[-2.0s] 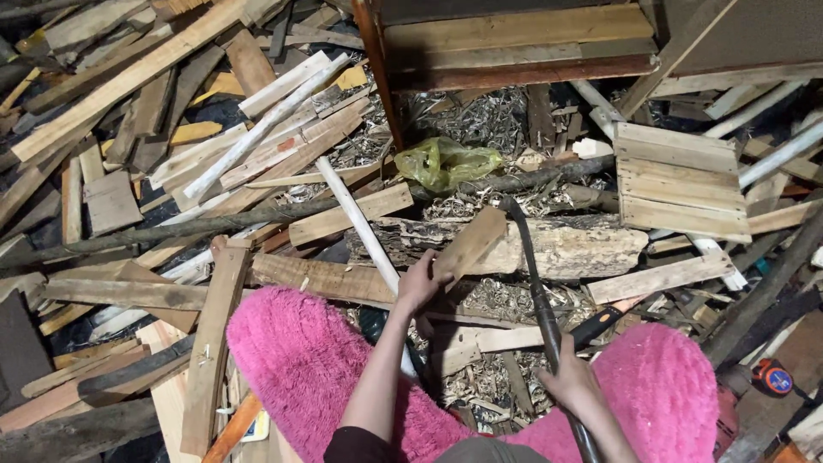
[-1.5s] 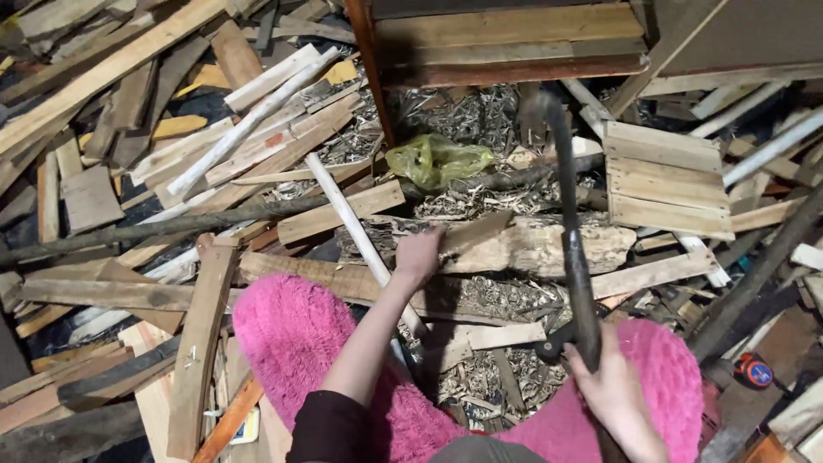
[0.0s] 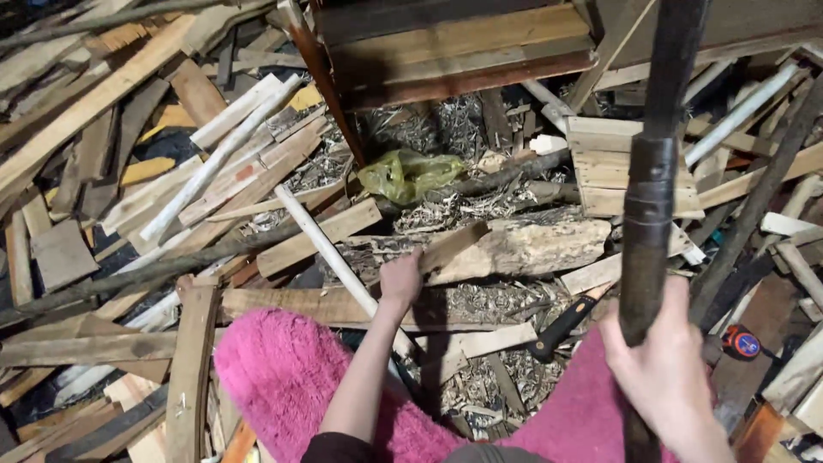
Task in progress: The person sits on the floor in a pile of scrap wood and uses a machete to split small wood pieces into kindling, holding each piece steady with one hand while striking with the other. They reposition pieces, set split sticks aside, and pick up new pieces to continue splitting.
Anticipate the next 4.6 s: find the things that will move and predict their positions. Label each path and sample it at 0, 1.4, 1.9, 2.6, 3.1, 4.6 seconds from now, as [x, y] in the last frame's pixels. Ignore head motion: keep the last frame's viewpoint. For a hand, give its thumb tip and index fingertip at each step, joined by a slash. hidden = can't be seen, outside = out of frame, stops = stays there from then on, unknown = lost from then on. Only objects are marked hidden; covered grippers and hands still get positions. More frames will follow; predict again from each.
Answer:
long-handled hooked machete: [651, 180] [535, 301] [552, 312] [580, 272] [546, 302] [526, 290]
short flat wooden slat: [435, 253] [435, 255] [432, 256] [439, 255] [452, 251] [429, 257]
left hand: [413, 264]/[415, 252] [414, 261]/[417, 250] [422, 259]/[417, 252] [439, 272]/[416, 256] [426, 285]/[423, 239] [411, 261]/[410, 256]
right hand: [614, 316]/[641, 293] [547, 365]/[546, 339] [563, 354]/[569, 332] [582, 351]/[580, 331] [549, 358]/[553, 354] [540, 360]/[550, 331]

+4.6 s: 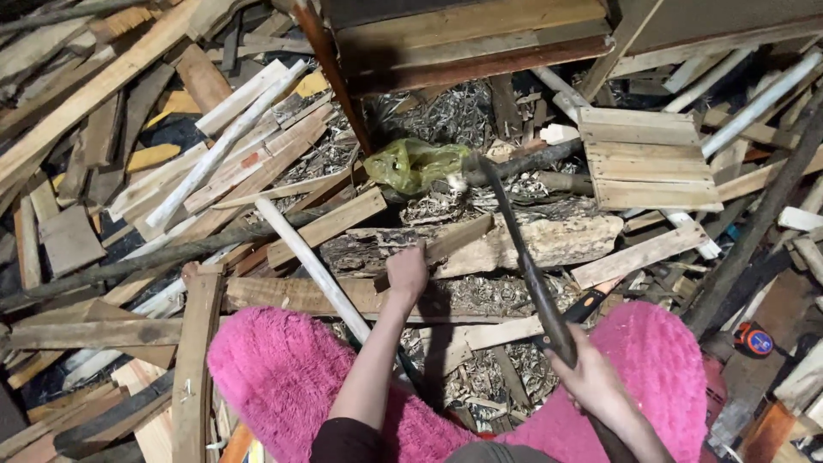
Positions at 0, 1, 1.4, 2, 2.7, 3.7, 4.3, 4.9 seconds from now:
long-handled hooked machete: [536, 286] [609, 215] [532, 296] [608, 252] [598, 233] [535, 306] [560, 303] [554, 299]
short flat wooden slat: [437, 251] [440, 250] [440, 253] [441, 253] [442, 256] [443, 258] [480, 210] [525, 270]
left hand: [419, 254]/[417, 249] [419, 256]/[421, 247] [422, 257]/[420, 254] [421, 258]/[420, 253] [423, 262]/[423, 260] [428, 263]/[428, 262] [476, 239]/[478, 238] [485, 234]/[504, 216]
right hand: [550, 357]/[561, 328] [593, 319]/[614, 306] [549, 357]/[548, 344] [598, 332]/[614, 319] [592, 339]/[604, 316] [556, 374]/[556, 354] [558, 349]/[567, 361] [522, 350]/[511, 327]

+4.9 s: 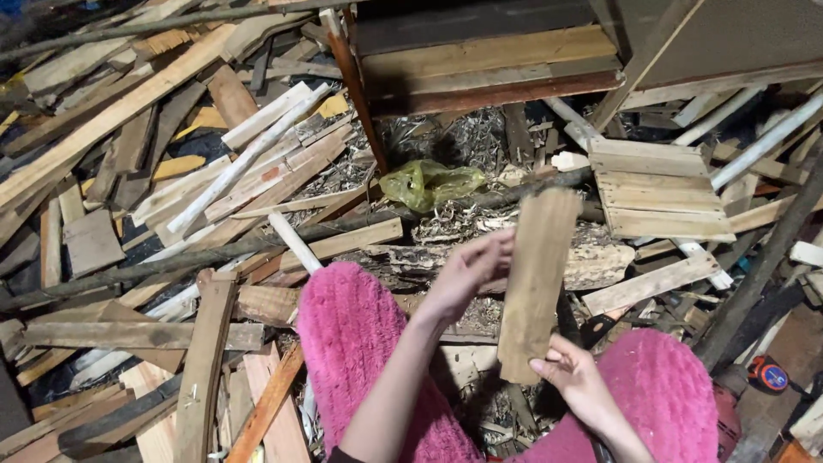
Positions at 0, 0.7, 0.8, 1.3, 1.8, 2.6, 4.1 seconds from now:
long-handled hooked machete: [566, 322] [566, 322] [565, 327] [563, 326] [641, 249] [662, 195] [568, 269]
short flat wooden slat: [538, 286] [503, 268] [481, 241] [456, 254] [453, 259] stops
left hand: [501, 248]/[519, 232] [509, 272]/[492, 265] [462, 256]/[462, 258] [445, 254]/[449, 235] [444, 260]/[447, 244] [441, 262]/[448, 248] [444, 265]/[447, 252]
right hand: [532, 366]/[522, 344] [557, 342]/[554, 321] [554, 360]/[580, 325] [560, 386]/[570, 372] [627, 347]/[653, 332] [634, 311]/[660, 307] [575, 339]/[586, 303]

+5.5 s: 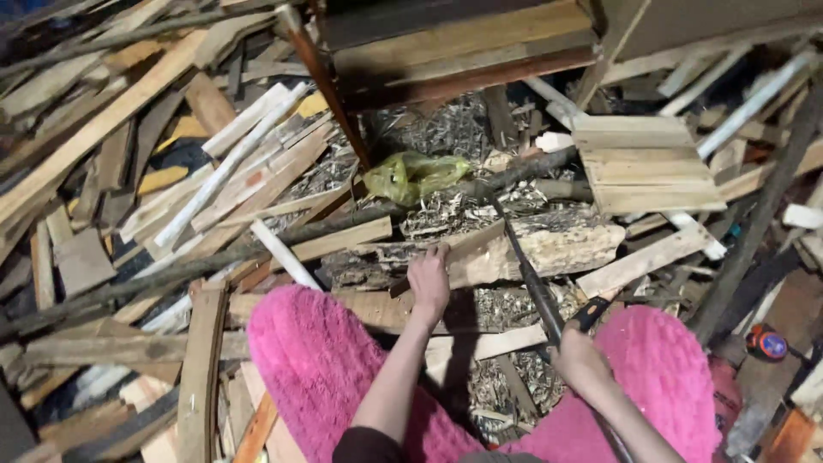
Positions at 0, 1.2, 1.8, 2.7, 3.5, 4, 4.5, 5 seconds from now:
long-handled hooked machete: [540, 296] [543, 296] [535, 303] [546, 315] [573, 284] [543, 316] [597, 215] [537, 314]
short flat wooden slat: [450, 256] [452, 252] [446, 253] [482, 258] [446, 254] [453, 255] [443, 256] [462, 236]
left hand: [441, 258]/[445, 248] [440, 255]/[444, 243] [438, 252]/[445, 252] [456, 272]/[462, 256] [443, 248]/[445, 244] [450, 256]/[451, 251] [439, 253]/[441, 247] [444, 244]/[443, 229]
right hand: [560, 352]/[569, 345] [550, 351]/[552, 335] [545, 358]/[556, 339] [551, 363]/[555, 351] [576, 355]/[590, 306] [552, 380]/[558, 346] [587, 325]/[599, 298] [542, 374]/[540, 360]

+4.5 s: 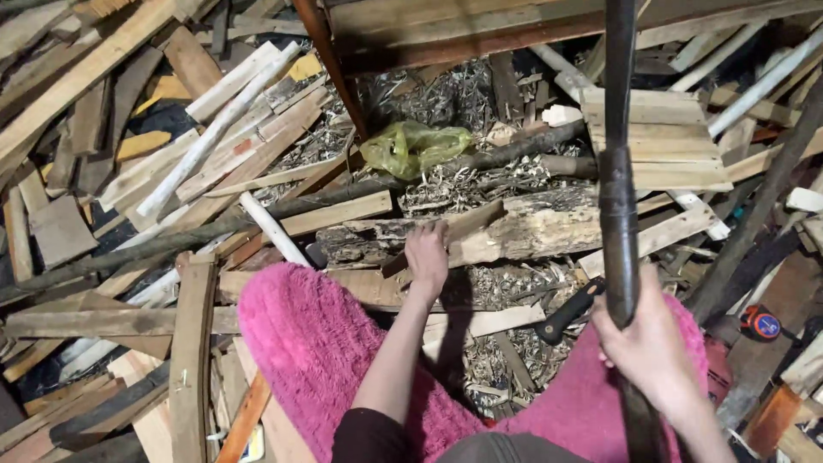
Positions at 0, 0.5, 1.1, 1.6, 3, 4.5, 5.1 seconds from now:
long-handled hooked machete: [617, 199] [541, 298] [543, 307] [540, 301] [577, 235] [583, 252] [534, 287]
short flat wooden slat: [446, 237] [467, 217] [513, 247] [470, 239] [439, 240] [434, 244] [439, 239]
left hand: [442, 234]/[444, 227] [449, 225]/[447, 209] [490, 259]/[493, 237] [476, 239]/[488, 240] [447, 234]/[441, 223] [429, 248]/[425, 242] [436, 248]/[431, 242]
right hand: [599, 313]/[614, 286] [545, 359]/[543, 344] [540, 351]/[536, 333] [541, 353]/[533, 332] [578, 306]/[575, 302] [577, 317]/[584, 300] [547, 349]/[550, 336]

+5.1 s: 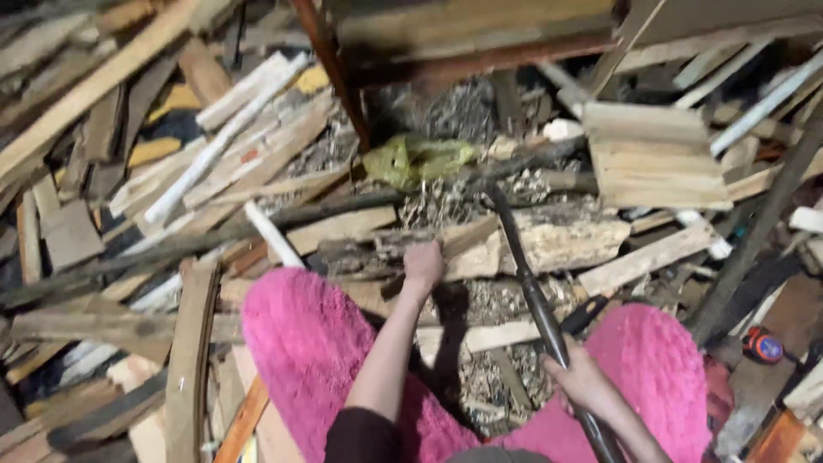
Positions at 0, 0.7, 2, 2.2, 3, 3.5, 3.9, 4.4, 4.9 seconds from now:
long-handled hooked machete: [536, 302] [561, 317] [574, 320] [574, 326] [563, 332] hidden [548, 321] [543, 359] [543, 359]
short flat wooden slat: [444, 252] [446, 259] [447, 255] [463, 259] [440, 237] [444, 251] [442, 250] [484, 240] [499, 246]
left hand: [440, 261]/[436, 255] [444, 255]/[443, 252] [434, 253]/[426, 241] [458, 273]/[455, 261] [431, 239]/[435, 235] [445, 246]/[441, 247] [446, 242]/[439, 241] [479, 240]/[481, 244] [453, 220]/[502, 243]
right hand: [549, 364]/[552, 352] [553, 356]/[558, 349] [540, 370]/[548, 365] [535, 362]/[540, 363] [539, 362]/[539, 361] [605, 318]/[604, 313] [545, 355]/[545, 356] [561, 323]/[568, 318] [521, 341]/[505, 325]

